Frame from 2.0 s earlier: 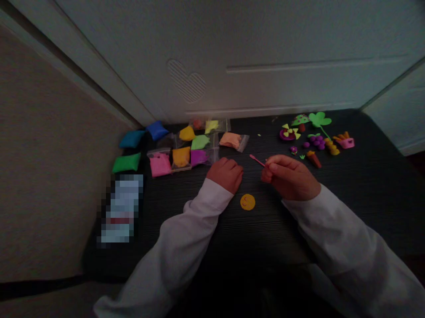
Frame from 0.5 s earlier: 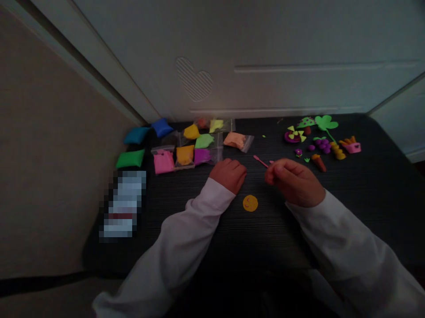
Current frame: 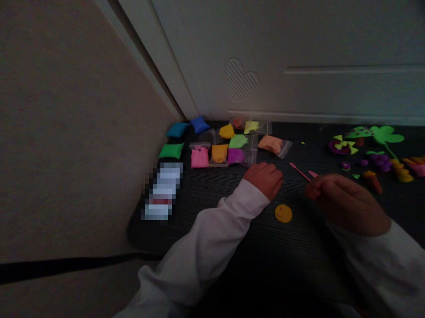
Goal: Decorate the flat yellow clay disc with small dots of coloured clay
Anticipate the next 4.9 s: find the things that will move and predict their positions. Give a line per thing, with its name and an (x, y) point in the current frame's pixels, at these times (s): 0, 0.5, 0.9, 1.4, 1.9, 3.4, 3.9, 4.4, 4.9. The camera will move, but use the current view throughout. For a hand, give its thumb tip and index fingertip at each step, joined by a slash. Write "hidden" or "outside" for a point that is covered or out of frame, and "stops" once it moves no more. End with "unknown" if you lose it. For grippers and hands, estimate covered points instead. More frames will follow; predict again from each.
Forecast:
thin pink sculpting stick: (303, 174) (303, 174) (303, 174) (303, 174) (303, 174) (303, 174) (303, 174) (306, 175) (347, 172)
left hand: (284, 182)/(279, 180) (302, 193)/(289, 184) (301, 192)/(289, 185) (299, 186)/(287, 182) (298, 185)/(284, 181) (288, 167)/(284, 163) (287, 169)/(288, 165) (290, 172)/(288, 168) (284, 168)/(285, 166)
right hand: (323, 183)/(317, 189) (308, 193)/(306, 190) (306, 189)/(298, 185) (302, 197)/(290, 178) (303, 199)/(289, 177) (333, 172)/(327, 160) (324, 173)/(317, 168) (313, 180)/(313, 179) (332, 174)/(329, 165)

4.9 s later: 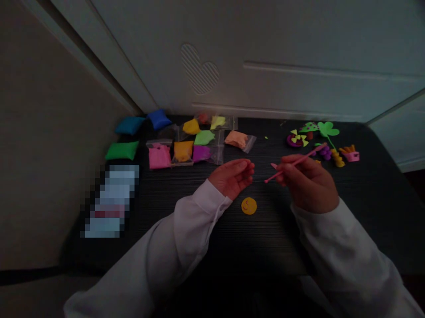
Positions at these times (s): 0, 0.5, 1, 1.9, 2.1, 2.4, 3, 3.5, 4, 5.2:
thin pink sculpting stick: (295, 163) (293, 164) (296, 166) (303, 171) (302, 172) (302, 173) (301, 174) (303, 172) (294, 177) (288, 182)
left hand: (246, 164)/(247, 162) (253, 171)/(256, 169) (245, 162)/(260, 162) (245, 163)/(264, 160) (244, 163)/(265, 159) (244, 163)/(264, 159) (244, 164)/(263, 158) (247, 164)/(263, 159) (253, 170)/(254, 167) (255, 170)/(253, 167)
right hand: (284, 167)/(282, 158) (288, 166)/(284, 165) (289, 167)/(283, 165) (288, 174)/(284, 165) (287, 175)/(284, 166) (287, 174)/(282, 166) (287, 175)/(282, 167) (289, 174)/(286, 165) (281, 182)/(275, 174) (276, 186)/(272, 175)

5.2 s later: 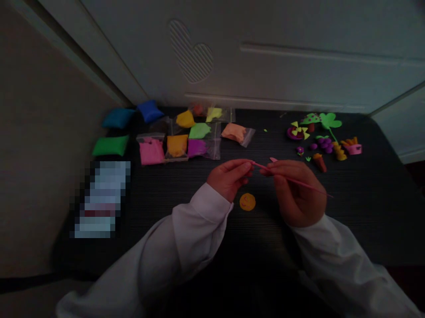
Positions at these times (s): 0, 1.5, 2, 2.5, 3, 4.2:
thin pink sculpting stick: (292, 180) (291, 182) (289, 181) (289, 182) (299, 170) (296, 164)
tiny purple clay bit: (253, 163) (256, 161) (255, 161) (255, 162) (254, 164) (259, 173)
right hand: (277, 182)/(272, 171) (274, 182)/(269, 171) (274, 182)/(271, 172) (274, 184)/(270, 172) (284, 172)/(278, 163) (278, 167)/(283, 165)

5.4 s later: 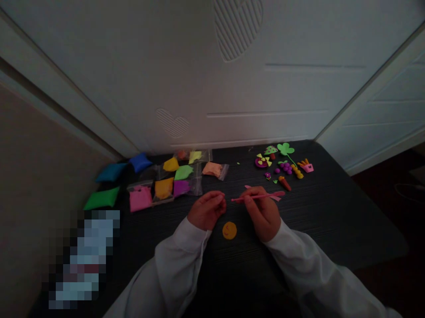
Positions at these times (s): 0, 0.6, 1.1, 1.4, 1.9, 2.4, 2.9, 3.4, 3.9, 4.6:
thin pink sculpting stick: (258, 196) (265, 198) (263, 198) (264, 199) (251, 194) (252, 194) hidden hidden hidden (231, 237)
tiny purple clay bit: (232, 200) (234, 200) (233, 199) (233, 200) hidden hidden hidden (207, 234) (212, 235) (212, 235)
left hand: (225, 198)/(223, 195) (228, 199)/(227, 196) (224, 198)/(224, 195) (223, 197)/(222, 194) (229, 202)/(229, 199) (226, 204)/(228, 192) (180, 193)/(211, 174) (184, 199)/(215, 182) (194, 196)/(229, 184) (198, 196)/(231, 184)
right hand: (248, 200)/(243, 198) (251, 200)/(246, 198) (251, 201)/(244, 197) (251, 201)/(245, 198) (236, 202)/(233, 202) (235, 202)/(236, 205) (220, 231)/(217, 229) unknown

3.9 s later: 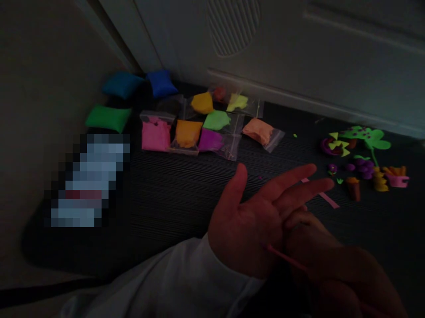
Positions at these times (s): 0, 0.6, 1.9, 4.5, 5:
thin pink sculpting stick: hidden (320, 283) (302, 274) (296, 271) (309, 281)
left hand: (244, 165)/(315, 168) (249, 167)/(320, 170) (254, 168)/(322, 171) (255, 168)/(324, 173) (253, 168)/(320, 173)

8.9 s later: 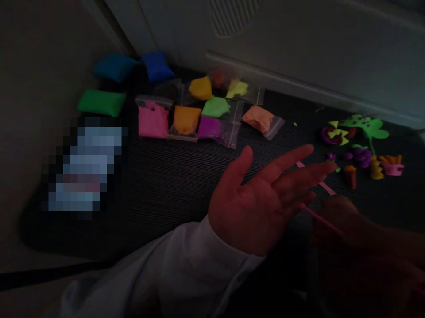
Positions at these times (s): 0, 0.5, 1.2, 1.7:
tiny purple clay bit: hidden hidden (245, 230) (252, 226)
left hand: (248, 149)/(311, 148) (214, 139)/(297, 113) (220, 141)/(293, 125) (224, 144)/(299, 130)

